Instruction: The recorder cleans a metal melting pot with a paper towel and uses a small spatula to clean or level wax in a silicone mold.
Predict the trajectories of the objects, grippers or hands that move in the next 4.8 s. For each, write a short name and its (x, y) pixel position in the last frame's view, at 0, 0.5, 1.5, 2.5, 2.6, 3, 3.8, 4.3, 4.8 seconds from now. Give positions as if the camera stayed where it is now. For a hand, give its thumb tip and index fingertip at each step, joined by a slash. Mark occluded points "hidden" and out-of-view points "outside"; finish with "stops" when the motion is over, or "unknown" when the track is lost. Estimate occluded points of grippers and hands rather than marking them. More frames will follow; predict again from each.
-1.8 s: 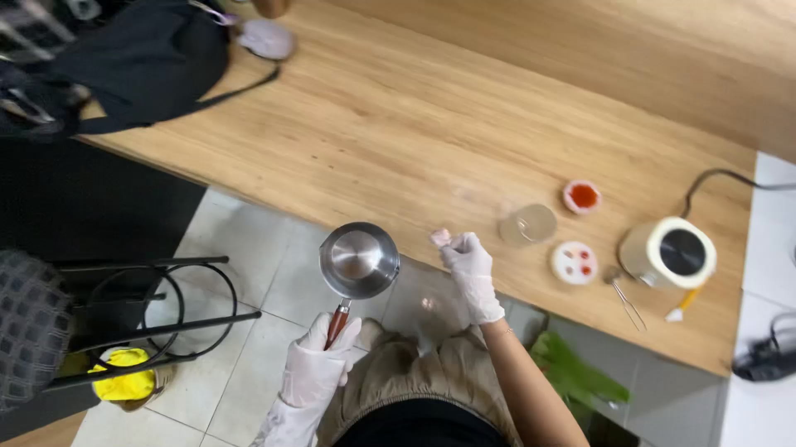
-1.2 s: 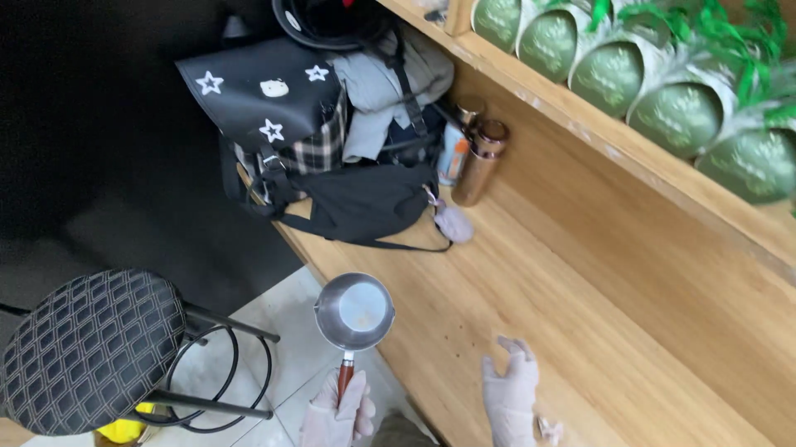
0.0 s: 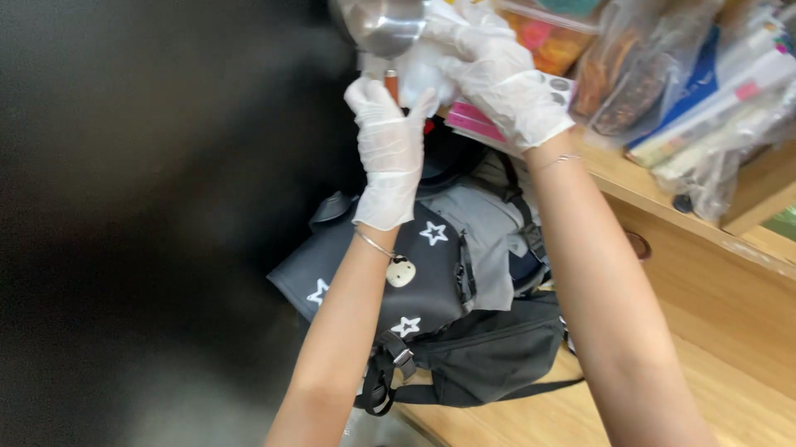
steel melting pot with wooden handle: (383, 22) (372, 36) outside outside outside outside outside hidden hidden
white paper towel: (420, 68) (411, 102) outside outside outside outside hidden hidden hidden
left hand: (430, 97)/(380, 84) (395, 132)/(374, 121) outside outside outside outside outside unknown
right hand: (450, 68)/(432, 21) (442, 64)/(434, 39) outside outside outside outside unknown

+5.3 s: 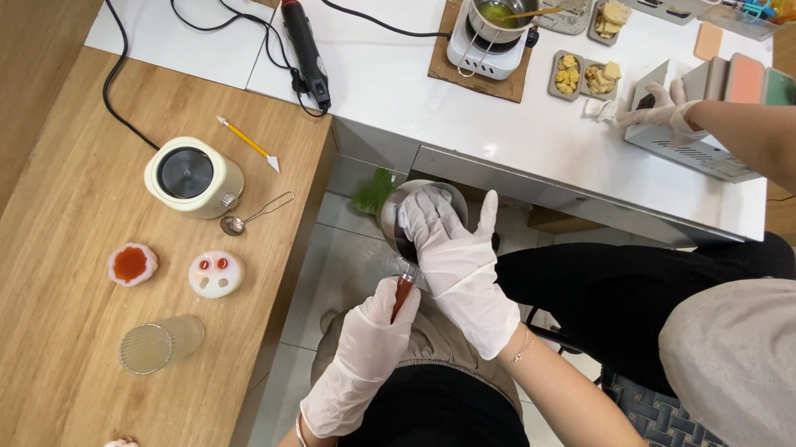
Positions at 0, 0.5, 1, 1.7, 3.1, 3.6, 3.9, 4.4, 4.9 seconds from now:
steel melting pot with wooden handle: (420, 219) (410, 210) (340, 197) (371, 197) (369, 257) (348, 240) (353, 236) (308, 199) (298, 190)
white paper towel: (413, 214) (397, 243) (473, 203) (348, 213) (384, 255) (360, 231) (374, 243) (394, 172) (482, 179)
left hand: (412, 305)/(410, 292) (394, 298)/(392, 282) (349, 274)/(350, 276) (364, 299)/(369, 276) (366, 310)/(353, 312) (352, 298)/(340, 291) (352, 295)/(342, 283) (324, 266)/(330, 270) (275, 284)/(324, 284)
right hand: (423, 246)/(411, 205) (395, 256)/(389, 245) (472, 213)/(464, 187) (354, 230)/(351, 213) (383, 277)/(385, 273) (367, 251)/(364, 237) (381, 277)/(381, 260) (416, 181)/(403, 191) (492, 188)/(481, 163)

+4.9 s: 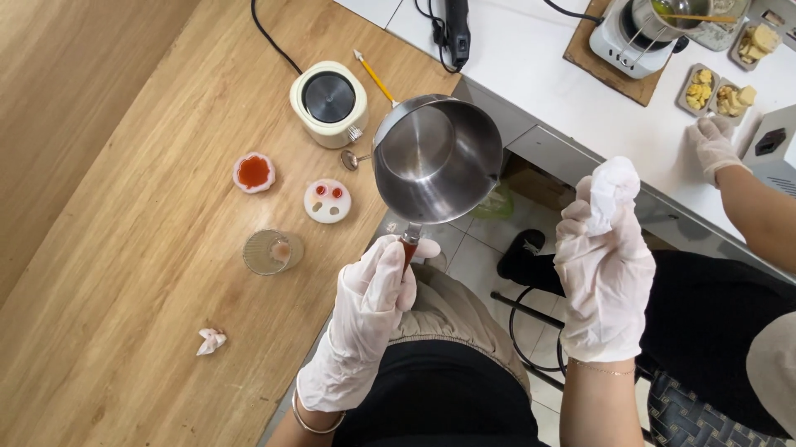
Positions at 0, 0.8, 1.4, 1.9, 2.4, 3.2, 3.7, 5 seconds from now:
steel melting pot with wooden handle: (437, 159) (443, 160) (464, 171) (469, 175) (488, 194) (495, 205) (480, 204) (465, 181)
white paper towel: (612, 192) (563, 205) (613, 211) (622, 230) (480, 200) (464, 227) (678, 253) (464, 191)
left hand: (394, 244)/(432, 256) (413, 245)/(439, 254) (430, 252)/(452, 269) (429, 278)/(439, 278) (436, 300)/(458, 278) (440, 298)/(453, 286) (425, 261)/(448, 279) (434, 279)/(448, 252)
right hand: (623, 205)/(613, 176) (584, 213)/(578, 203) (607, 222)/(633, 223) (609, 228)/(630, 217) (468, 233)/(466, 221) (452, 231)/(458, 224) (698, 259)/(723, 255) (443, 220)/(442, 207)

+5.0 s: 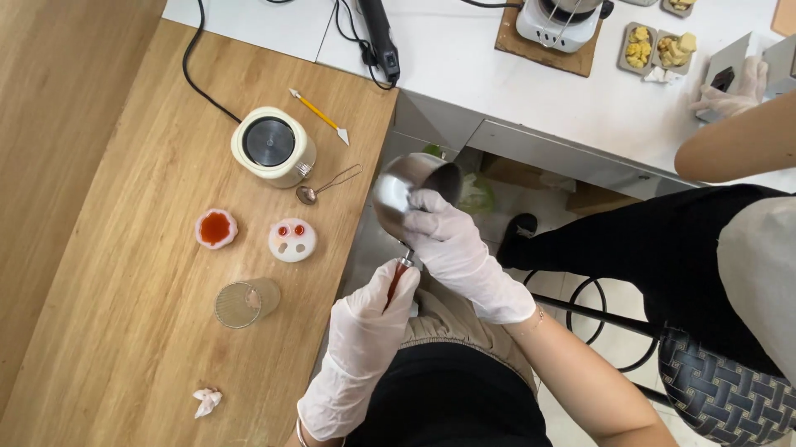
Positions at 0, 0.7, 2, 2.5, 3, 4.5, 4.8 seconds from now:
steel melting pot with wooden handle: (415, 192) (435, 190) (351, 236) (328, 250) (299, 258) (296, 215) (244, 244)
white paper towel: (420, 201) (469, 206) (368, 198) (361, 197) (329, 262) (327, 265) (387, 217)
left hand: (404, 292)/(411, 265) (416, 268)/(398, 247) (361, 295)/(348, 343) (339, 310)/(326, 359) (311, 311)/(299, 360) (336, 287)/(319, 325) (297, 296)/(293, 328)
right hand: (406, 233)/(401, 221) (458, 218)/(438, 172) (364, 237)/(354, 192) (376, 235)/(377, 213) (336, 290)/(326, 253) (334, 252)/(326, 280) (415, 207)/(382, 210)

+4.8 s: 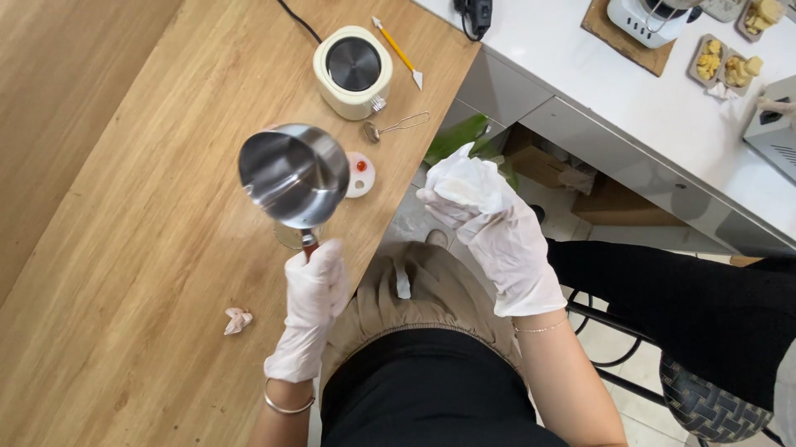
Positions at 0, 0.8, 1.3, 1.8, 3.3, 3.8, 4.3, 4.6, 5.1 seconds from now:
steel melting pot with wooden handle: (294, 175) (294, 142) (275, 161) (271, 182) (321, 120) (357, 134) (395, 155) (410, 150) (418, 140)
white paper towel: (463, 180) (380, 188) (383, 67) (343, 68) (418, 18) (364, 99) (407, 136) (420, 163) (420, 159)
left hand: (339, 240)/(330, 271) (379, 186)/(351, 195) (361, 173)/(360, 195) (354, 187)/(365, 204) (374, 161)/(395, 189) (401, 184)/(402, 202) (425, 209)/(415, 226) (427, 209)/(414, 225) (425, 193)/(413, 209)
right hand: (497, 175)/(460, 171) (385, 175)/(380, 173) (391, 69)/(377, 68) (346, 74)/(339, 73) (439, 11)/(412, 6) (367, 112)/(358, 100) (408, 166)/(400, 154) (426, 179)/(418, 183) (421, 161)/(424, 170)

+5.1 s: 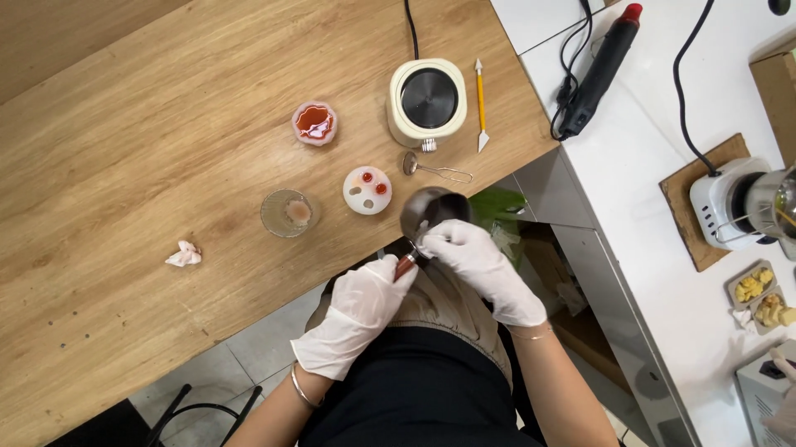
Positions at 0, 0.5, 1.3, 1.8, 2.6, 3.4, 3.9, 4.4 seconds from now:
steel melting pot with wooden handle: (435, 216) (420, 86) (418, 75) stops
white paper towel: (427, 238) (533, 135) hidden hidden (499, 92) stops
small yellow spatula with white tips: (481, 103) (481, 103) (481, 103) (482, 87) (394, 174) (377, 162) (376, 163) (368, 158)
left hand: (412, 271)/(393, 276) (423, 139)/(419, 163) (402, 165)/(404, 136) (357, 239)/(346, 231) (374, 224)/(327, 181) (373, 200)/(329, 161) stops
right hand: (426, 242)/(424, 249) (521, 143)/(524, 137) (486, 98)/(466, 79) (485, 87)/(483, 79) (414, 190)/(412, 180) (388, 174)/(390, 165) (388, 177)/(390, 166) (380, 174)/(380, 160)

